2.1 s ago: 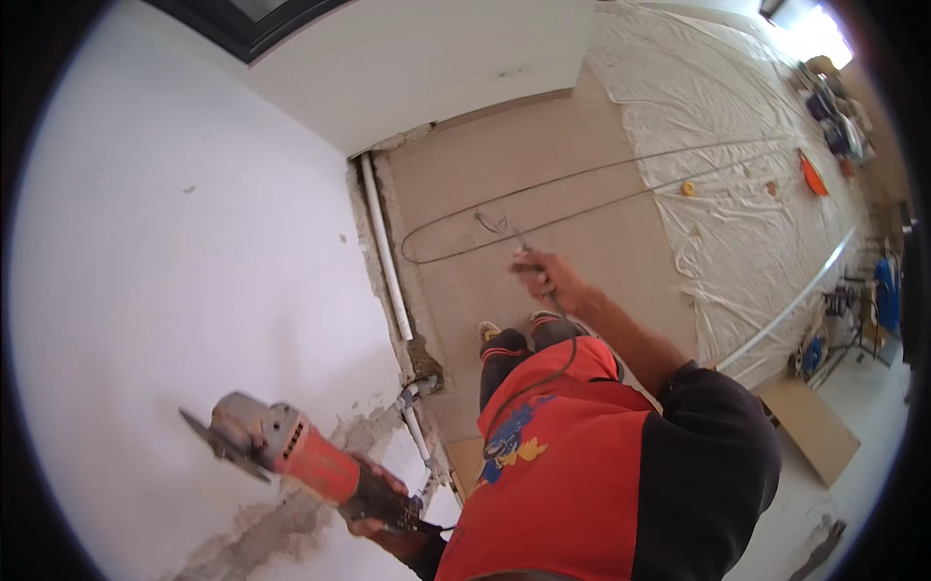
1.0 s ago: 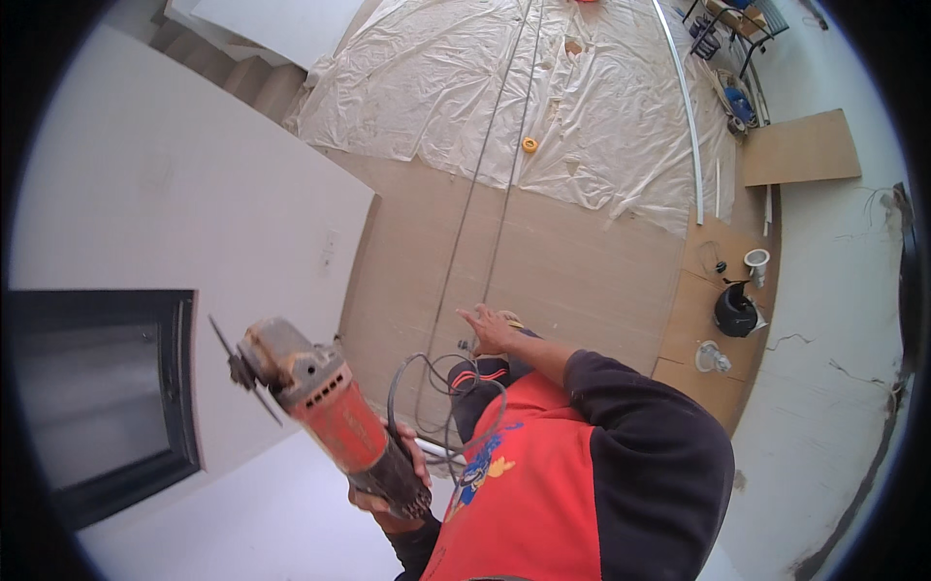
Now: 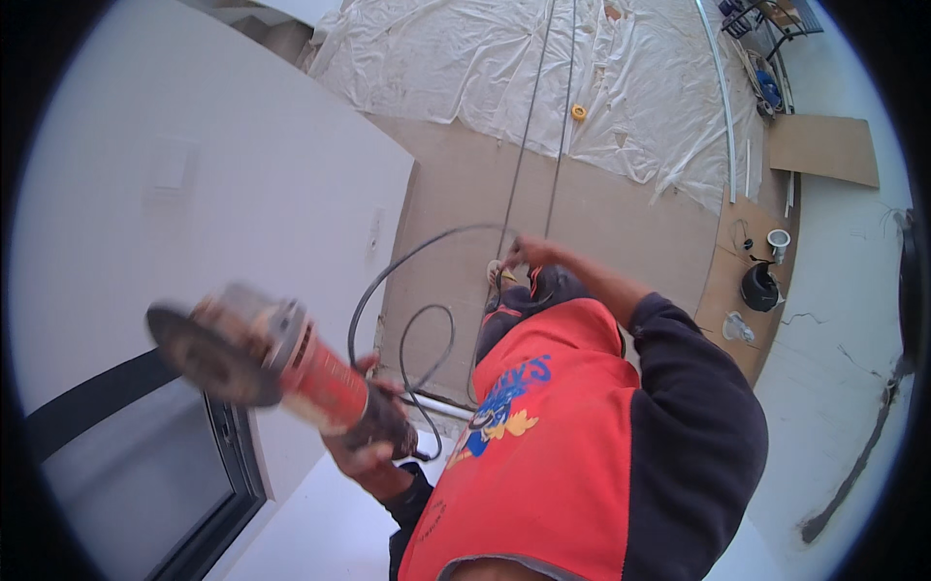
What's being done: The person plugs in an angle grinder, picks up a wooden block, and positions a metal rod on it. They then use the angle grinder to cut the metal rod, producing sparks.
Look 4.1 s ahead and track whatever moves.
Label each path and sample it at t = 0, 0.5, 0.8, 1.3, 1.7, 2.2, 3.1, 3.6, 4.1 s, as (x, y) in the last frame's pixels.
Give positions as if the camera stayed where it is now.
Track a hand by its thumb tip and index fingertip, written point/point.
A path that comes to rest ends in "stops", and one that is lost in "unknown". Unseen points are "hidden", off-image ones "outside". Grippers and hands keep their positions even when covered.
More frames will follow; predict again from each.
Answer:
red and black angle grinder: (305, 381) (418, 204) (446, 180) (448, 167) (442, 170) (439, 171) stops
black power cord with plug: (451, 232) (612, 221) (593, 167) (571, 173) (534, 161) (506, 166) (499, 178) (492, 179) (496, 169)
left hand: (390, 445)/(341, 355) (449, 246)/(431, 237) (463, 208)/(446, 207) (457, 187)/(446, 185) (448, 191)/(437, 187) (443, 188)/(435, 185) (477, 154)/(475, 144) (466, 154)/(469, 147) (454, 153)/(453, 145)
right hand: (503, 264)/(512, 265) (620, 165)/(617, 173) (617, 136)/(612, 139) (591, 128)/(591, 131) (556, 120)/(550, 112) (509, 121)/(506, 120) (490, 142)/(493, 142) (507, 139)/(503, 133) (496, 147)/(489, 143)

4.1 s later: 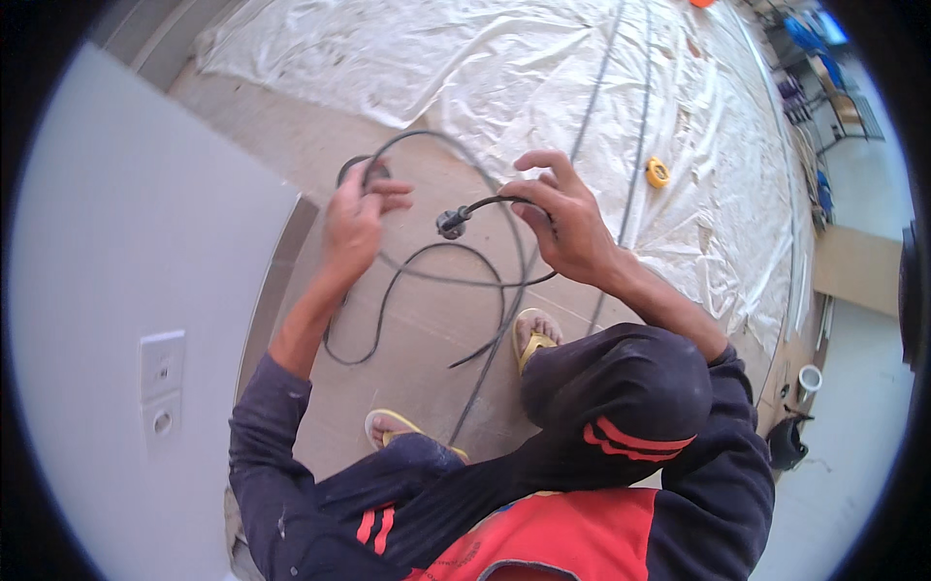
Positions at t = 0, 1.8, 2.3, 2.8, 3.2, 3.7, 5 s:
black power cord with plug: (509, 276) (486, 259) (364, 415) (259, 451) (269, 454) (301, 437) (261, 431)
left hand: (391, 194)/(394, 169) (457, 311)/(460, 299) (363, 413)/(352, 394) (220, 467)/(224, 451) (196, 436)/(205, 421) (168, 476)/(161, 472) (146, 429)/(122, 458)
right hand: (531, 206)/(514, 189) (701, 57)/(704, 44) (270, 321)/(245, 297) (191, 416)/(192, 399) (174, 409)/(186, 409) (175, 418)/(190, 416) (171, 412)/(185, 421)

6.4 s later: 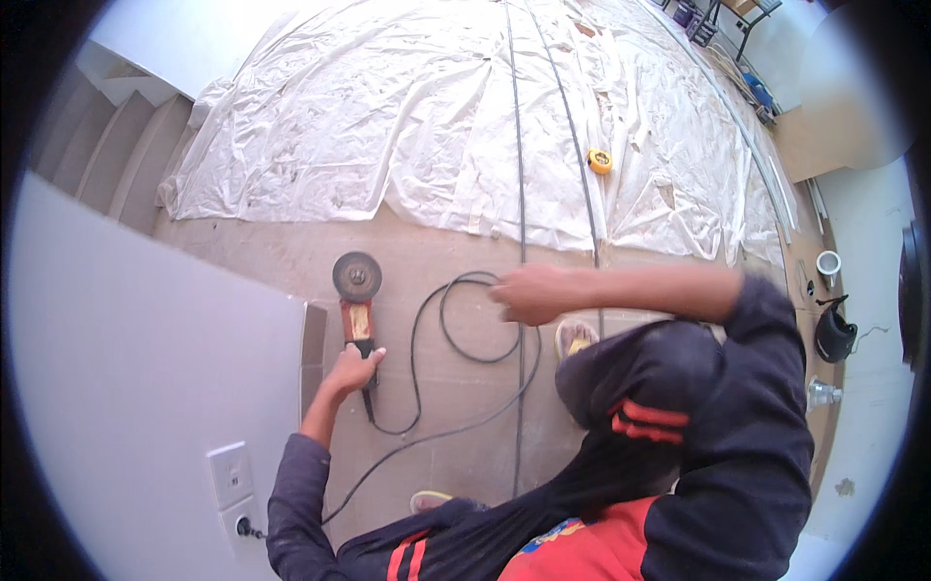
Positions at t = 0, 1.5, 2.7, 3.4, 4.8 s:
red and black angle grinder: (358, 320) outside (637, 94) stops
left hand: (379, 352)/(359, 351) outside (844, 293)/(829, 335) (738, 171)/(705, 225) outside
right hand: (508, 322)/(511, 307) (720, 27)/(733, 33) (645, 133)/(644, 119) (794, 200)/(788, 202) outside/(567, 5)

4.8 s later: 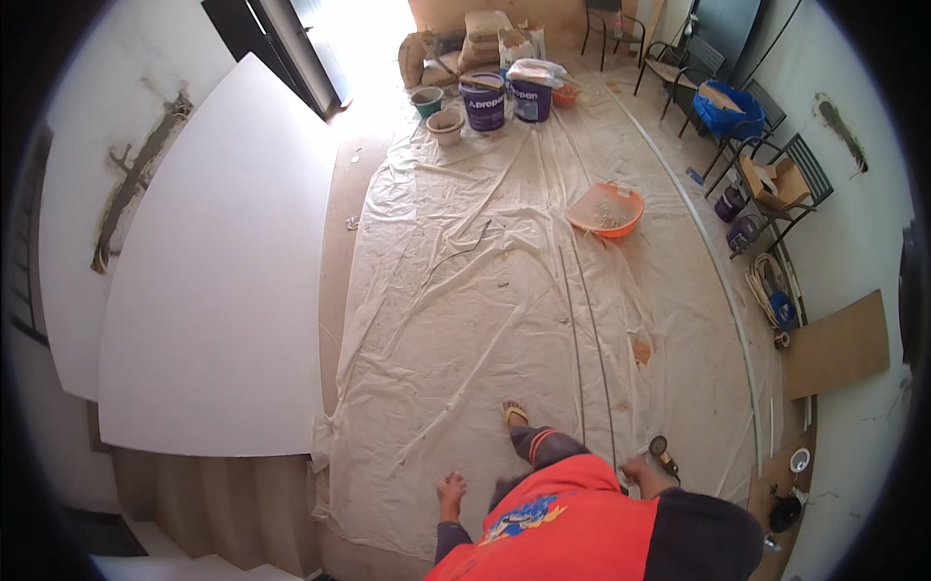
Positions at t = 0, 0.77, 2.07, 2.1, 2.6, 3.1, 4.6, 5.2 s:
wooden block: (482, 83) (482, 83) (482, 83) (482, 83) (483, 89) (482, 124) (492, 268) (708, 423)
left hand: (461, 472)/(462, 473) (360, 296)/(363, 301) (373, 145)/(371, 153) (373, 146)/(371, 154) (337, 132)/(333, 139) (381, 105)/(380, 110) (687, 248)/(692, 255) (722, 261)/(716, 260)
right hand: (622, 468)/(627, 469) (535, 293)/(533, 301) (488, 114)/(497, 117) (488, 111)/(497, 114) (491, 92)/(492, 90) (466, 128)/(473, 133) (502, 258)/(484, 270) (704, 405)/(687, 425)

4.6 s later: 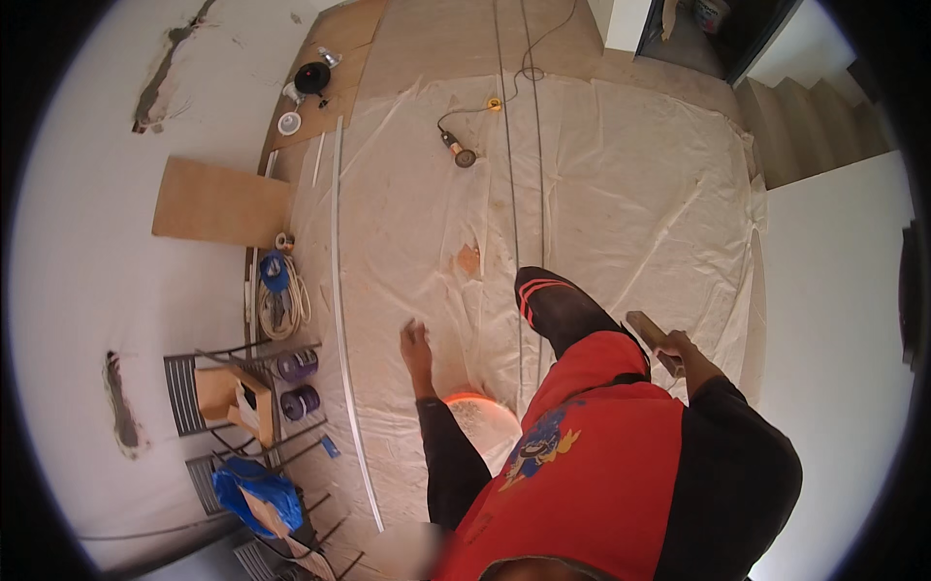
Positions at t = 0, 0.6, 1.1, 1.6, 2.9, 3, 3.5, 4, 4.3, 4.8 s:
wooden block: (658, 344) (447, 136) (362, 97) (366, 30) (417, 192) (426, 195) (459, 165) (493, 144) (509, 150) (499, 151)
left hand: (420, 335)/(412, 327) (356, 323)/(362, 328) (306, 125)/(312, 133) (368, 29)/(374, 31) (498, 144)/(504, 145) (500, 145)/(506, 146) (508, 141)/(512, 142) (506, 137)/(510, 138) (503, 139)/(507, 141) (499, 143)/(503, 145)
right hand: (650, 353)/(664, 344) (448, 148)/(466, 138) (354, 92)/(364, 105) (356, 34)/(372, 39) (400, 177)/(401, 193) (410, 180)/(411, 195) (440, 157)/(447, 171) (472, 139)/(481, 149) (487, 143)/(492, 152) (439, 155)/(440, 165)

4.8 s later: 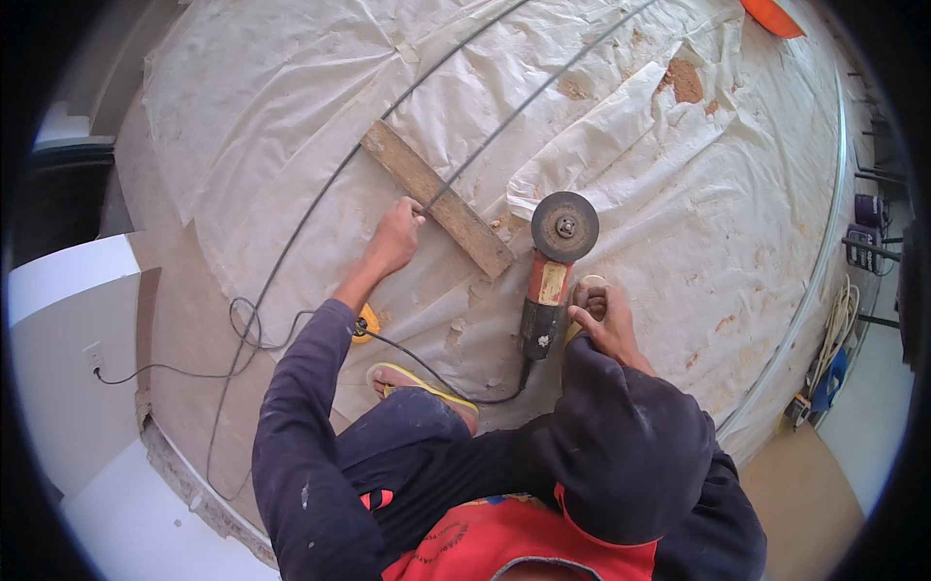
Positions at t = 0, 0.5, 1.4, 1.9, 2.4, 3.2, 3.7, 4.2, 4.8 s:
long bent metal rod: (428, 208) (432, 223) (416, 254) (413, 260) (422, 266) (424, 251) (430, 252) (424, 256) (403, 272)
left hand: (421, 217)/(417, 209) (426, 233)/(421, 224) (409, 267)/(404, 261) (340, 221)/(335, 216) (312, 222)/(307, 216) (402, 253)/(395, 240) (417, 270)/(415, 255) (415, 269)/(413, 255) (563, 329)/(526, 301)
right hand: (573, 307)/(589, 281) (551, 293)/(584, 267) (558, 303)/(577, 284) (557, 303)/(577, 282) (568, 309)/(583, 286) (487, 292)/(482, 264) (484, 259)/(472, 227) (487, 273)/(472, 247) (560, 289)/(577, 270)

